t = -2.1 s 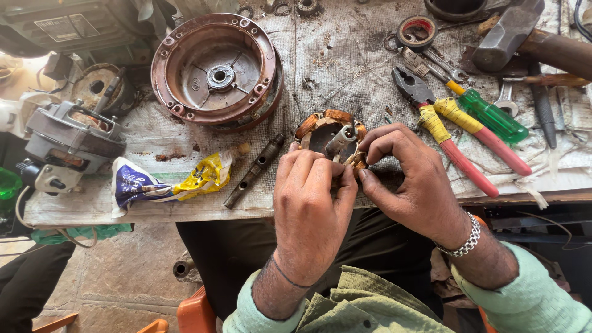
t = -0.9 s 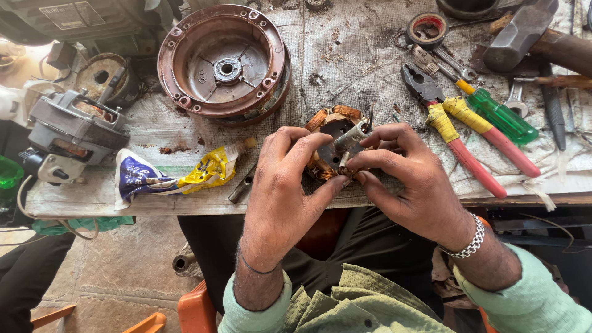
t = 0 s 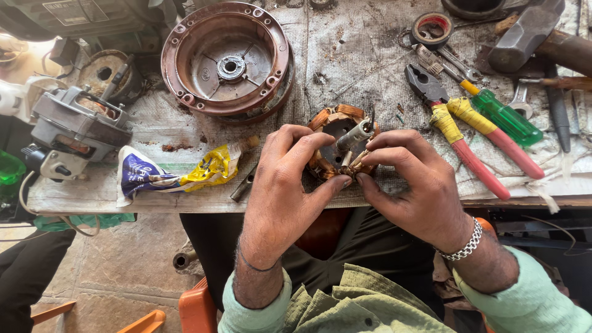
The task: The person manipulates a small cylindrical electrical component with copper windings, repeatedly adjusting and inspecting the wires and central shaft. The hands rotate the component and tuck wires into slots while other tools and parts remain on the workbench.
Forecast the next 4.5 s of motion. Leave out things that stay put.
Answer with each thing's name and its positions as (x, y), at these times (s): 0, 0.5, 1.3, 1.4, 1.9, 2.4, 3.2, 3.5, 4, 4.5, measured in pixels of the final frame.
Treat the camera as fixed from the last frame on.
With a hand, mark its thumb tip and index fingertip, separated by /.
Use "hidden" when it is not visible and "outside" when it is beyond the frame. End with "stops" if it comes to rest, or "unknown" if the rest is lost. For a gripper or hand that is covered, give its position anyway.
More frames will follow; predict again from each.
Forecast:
left hand: (345, 183)/(328, 139) (344, 183)/(328, 139) (344, 184)/(329, 141) (344, 182)/(330, 140) (343, 183)/(330, 140) (343, 176)/(321, 118) (342, 167)/(329, 108) (341, 168)/(328, 106) (338, 171)/(337, 114) (346, 167)/(334, 111)
right hand: (361, 179)/(365, 159) (363, 184)/(364, 168) (359, 176)/(355, 159) (359, 176)/(359, 159) (358, 173)/(363, 160) (358, 172)/(365, 161) (359, 171)/(360, 161) (367, 171)/(365, 160) (357, 181)/(357, 165) (357, 183)/(356, 172)

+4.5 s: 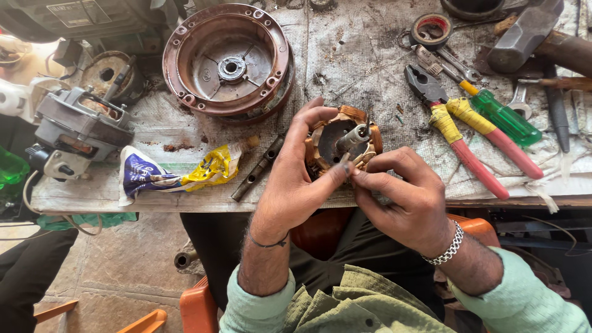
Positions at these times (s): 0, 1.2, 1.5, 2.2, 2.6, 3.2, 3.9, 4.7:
right hand: (356, 183)/(355, 172) (360, 180)/(361, 159) (358, 177)/(357, 162) (360, 173)/(373, 156) (357, 179)/(361, 165) (359, 175)/(365, 165) (354, 170)/(361, 154) (358, 178)/(363, 166)

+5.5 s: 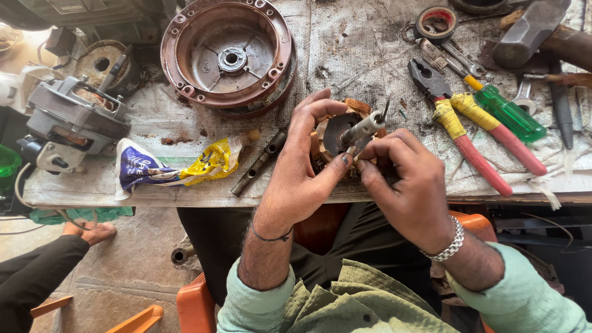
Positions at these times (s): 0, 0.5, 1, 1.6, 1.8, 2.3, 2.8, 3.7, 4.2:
left hand: (345, 158)/(342, 106) (342, 162)/(339, 110) (344, 162)/(339, 108) (341, 162)/(338, 109) (341, 160)/(338, 106) (362, 182)/(356, 154) (345, 177)/(348, 165) (343, 178)/(349, 156) (351, 178)/(358, 148)
right hand: (363, 164)/(368, 154) (358, 179)/(359, 156) (354, 180)/(360, 161) (352, 179)/(357, 161) (362, 180)/(380, 144) (366, 180)/(382, 145) (380, 161)/(380, 146) (381, 169)/(382, 152) (382, 157)/(382, 143)

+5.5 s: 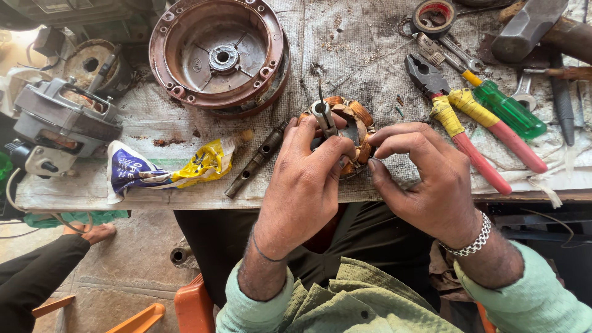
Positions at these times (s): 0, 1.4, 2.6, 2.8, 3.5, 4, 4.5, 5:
left hand: (335, 165)/(350, 147) (339, 166)/(347, 150) (355, 161)/(351, 150) (352, 162)/(350, 151) (355, 169)/(354, 153) (351, 165)/(350, 153) (349, 170)/(350, 153) (338, 178)/(342, 160)
right hand: (371, 163)/(382, 151) (362, 176)/(377, 161) (364, 178)/(375, 143) (364, 178)/(376, 143) (362, 181)/(375, 144) (360, 182)/(374, 145) (356, 184)/(376, 146) (355, 185)/(368, 149)

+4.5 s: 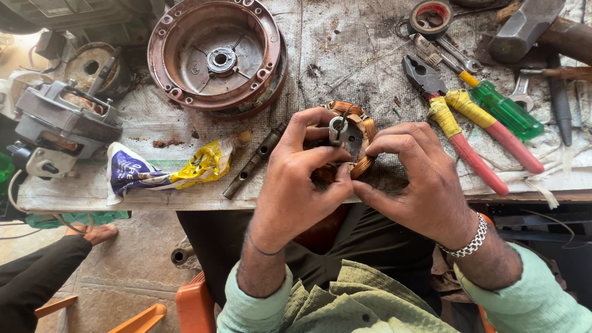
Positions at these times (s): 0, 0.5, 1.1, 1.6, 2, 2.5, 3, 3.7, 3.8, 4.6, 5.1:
left hand: (347, 171)/(349, 154) (337, 179)/(340, 160) (341, 179)/(347, 162) (334, 193)/(350, 158) (348, 188)/(347, 154) (349, 189)/(340, 162) (353, 185)/(340, 169) (345, 191)/(352, 163) (342, 193)/(353, 164) (347, 191)/(357, 156) (347, 191)/(348, 162)
right hand: (355, 184)/(374, 147) (354, 185)/(366, 150) (355, 185)/(366, 151) (356, 185)/(365, 154) (364, 179)/(366, 165) (368, 172)/(371, 158) stops

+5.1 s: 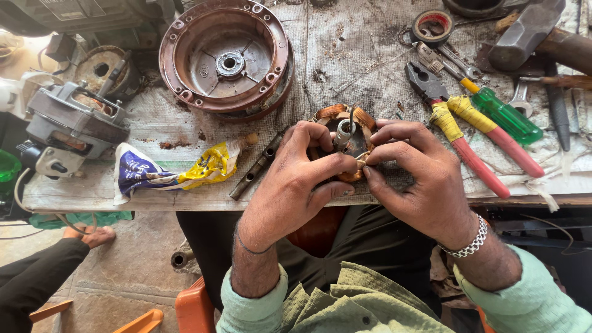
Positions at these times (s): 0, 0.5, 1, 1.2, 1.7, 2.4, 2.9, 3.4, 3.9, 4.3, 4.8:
left hand: (349, 194)/(351, 166) (351, 193)/(347, 156) (357, 184)/(346, 118) (358, 184)/(356, 117) (360, 190)/(355, 118) (351, 194)/(338, 151) (346, 187)/(342, 165) (348, 188)/(339, 149) (337, 183)/(339, 153) (343, 186)/(332, 152) (330, 157)/(328, 150)
right hand: (369, 174)/(372, 158) (368, 171)/(372, 157) (369, 172)/(373, 156) (370, 173)/(373, 157) (369, 174)/(372, 157) (366, 175)/(370, 158) (360, 182)/(365, 164) (359, 180)/(364, 162) (346, 188)/(355, 137) stops

